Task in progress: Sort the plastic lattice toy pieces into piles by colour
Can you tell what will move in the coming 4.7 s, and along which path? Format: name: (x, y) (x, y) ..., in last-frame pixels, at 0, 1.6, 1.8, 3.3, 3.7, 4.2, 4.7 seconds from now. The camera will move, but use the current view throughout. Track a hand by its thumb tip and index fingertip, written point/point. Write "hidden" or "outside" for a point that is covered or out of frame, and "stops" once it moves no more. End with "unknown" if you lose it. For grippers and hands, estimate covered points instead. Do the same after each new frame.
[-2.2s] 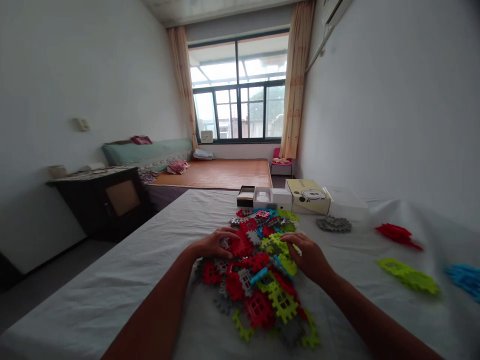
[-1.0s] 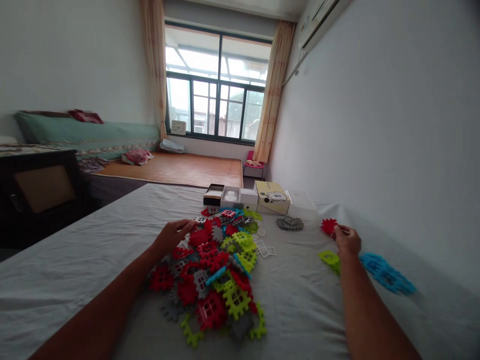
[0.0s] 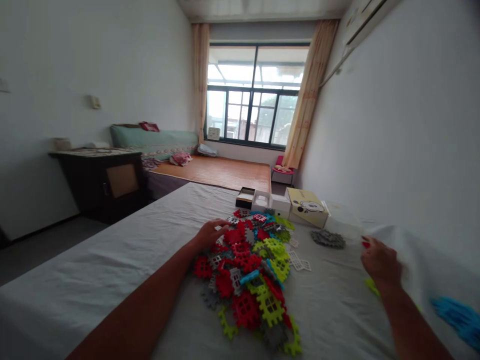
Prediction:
red gear-shaped piece: hidden (358, 239) (383, 259) hidden hidden hidden hidden
red toothed piece: hidden hidden hidden (311, 227) (381, 249) hidden hidden
red lattice piece: hidden hidden hidden hidden hidden (237, 245) (257, 251)
left hand: (228, 228)/(231, 226) (238, 224)/(240, 223) (234, 224)/(237, 223) (249, 239)/(252, 236) (236, 234)/(238, 232) (238, 252)/(242, 239) (256, 253)/(257, 247)

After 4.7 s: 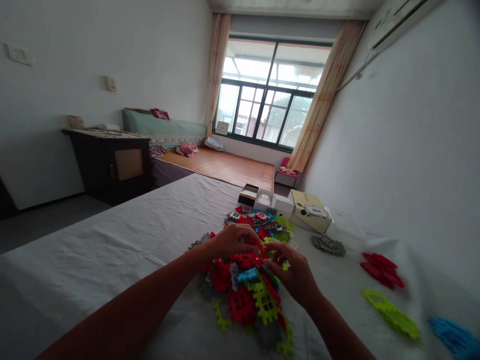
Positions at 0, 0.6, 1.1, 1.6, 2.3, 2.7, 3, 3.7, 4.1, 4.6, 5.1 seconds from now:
red lattice piece: (259, 249) (390, 265) hidden hidden hidden hidden hidden hidden hidden hidden hidden
red lattice piece: hidden hidden (228, 241) (257, 244) (374, 257) hidden hidden hidden hidden hidden hidden
red lattice piece: hidden hidden hidden hidden (253, 255) (253, 245) (264, 247) (377, 260) hidden hidden hidden
small white window piece: hidden hidden hidden hidden hidden hidden hidden (304, 268) (301, 266) (299, 265) (321, 272)
left hand: (258, 251)/(259, 245) (243, 234)/(244, 235) (227, 249)/(237, 242) (251, 247)/(257, 241) (252, 258)/(255, 253) (251, 239)/(251, 236) (257, 249)/(258, 245) (247, 235)/(250, 235) stops
right hand: (268, 261)/(265, 251) (398, 265)/(398, 267) (345, 248)/(342, 237) (276, 257)/(270, 242) (373, 256)/(376, 259) (352, 240)/(351, 236) (276, 252)/(269, 246) (379, 262)/(388, 258) (290, 255)/(283, 248) (297, 259)/(294, 250) (318, 268)/(312, 260)

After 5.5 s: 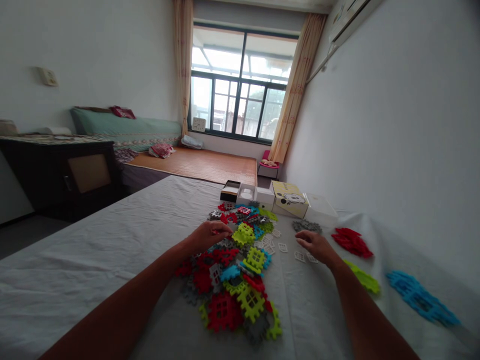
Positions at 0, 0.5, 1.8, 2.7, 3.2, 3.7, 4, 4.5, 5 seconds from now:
small white window piece: (283, 247) hidden (296, 254) hidden hidden hidden hidden hidden hidden
right hand: (298, 241)/(294, 238) (274, 247)/(264, 240) (294, 245)/(288, 241) (278, 245)/(276, 241) (285, 242)/(280, 240) (276, 245)/(270, 243) (292, 245)/(286, 244) (282, 248)/(275, 244) (264, 257)/(254, 245)

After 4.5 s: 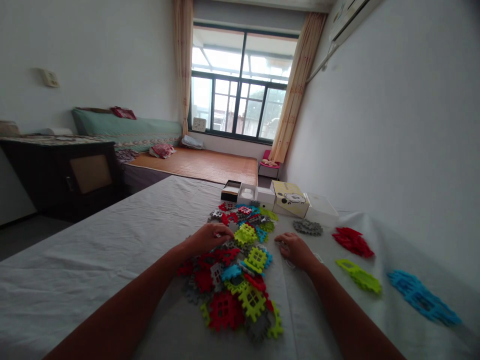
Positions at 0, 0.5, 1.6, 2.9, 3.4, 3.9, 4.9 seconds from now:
blue ring lattice piece: hidden (261, 248) (308, 244) (251, 244) (251, 244) (251, 244) (388, 259)
lime green lattice piece: hidden hidden (259, 259) (262, 258) (325, 239) (345, 265) hidden
right hand: (283, 247)/(276, 243) (265, 256)/(255, 245) (303, 242)/(302, 243) (265, 259)/(263, 253) (327, 233)/(325, 235) (318, 233)/(317, 234) (393, 257)/(395, 258)

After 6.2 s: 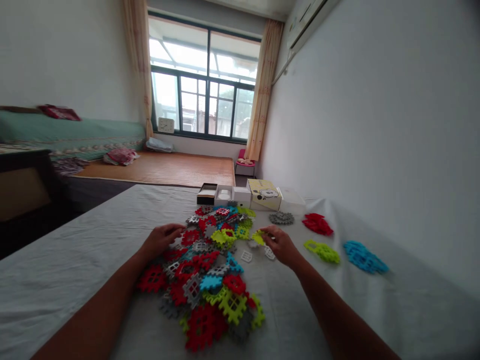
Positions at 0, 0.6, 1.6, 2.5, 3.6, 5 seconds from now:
lime green toothed piece: (259, 238) (325, 251) hidden hidden hidden hidden
red ring lattice piece: (235, 283) (235, 283) hidden (315, 221) hidden hidden
red square lattice piece: hidden hidden hidden (250, 293) (314, 221) hidden
lime green square window piece: (233, 304) (233, 304) (233, 304) (233, 304) (233, 304) (314, 259)
right hand: (264, 237)/(260, 233) (332, 241)/(329, 240) unknown

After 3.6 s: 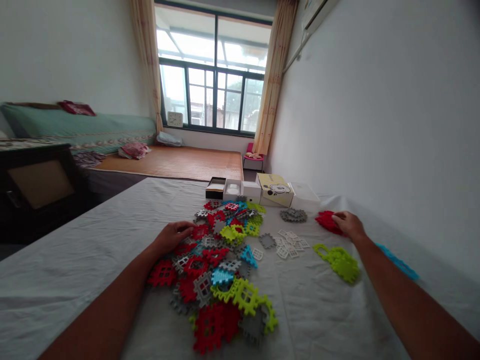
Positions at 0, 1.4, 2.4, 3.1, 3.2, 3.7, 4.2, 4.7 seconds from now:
lime green square window piece: (245, 295) (330, 259) (324, 262) hidden hidden hidden hidden hidden
small grey square piece: (267, 241) (267, 241) (267, 241) (266, 241) (265, 240) (288, 216) hidden hidden
dark grey toothed piece: (253, 324) (253, 324) (253, 324) (253, 324) (253, 324) (253, 324) (253, 319) (267, 269)
right hand: (332, 216)/(333, 215) (331, 267)/(325, 250) (320, 262)/(318, 250) (269, 248)/(266, 243) (267, 247)/(267, 247) (288, 205)/(288, 210) (263, 313)/(254, 283) (273, 280)/(260, 255)

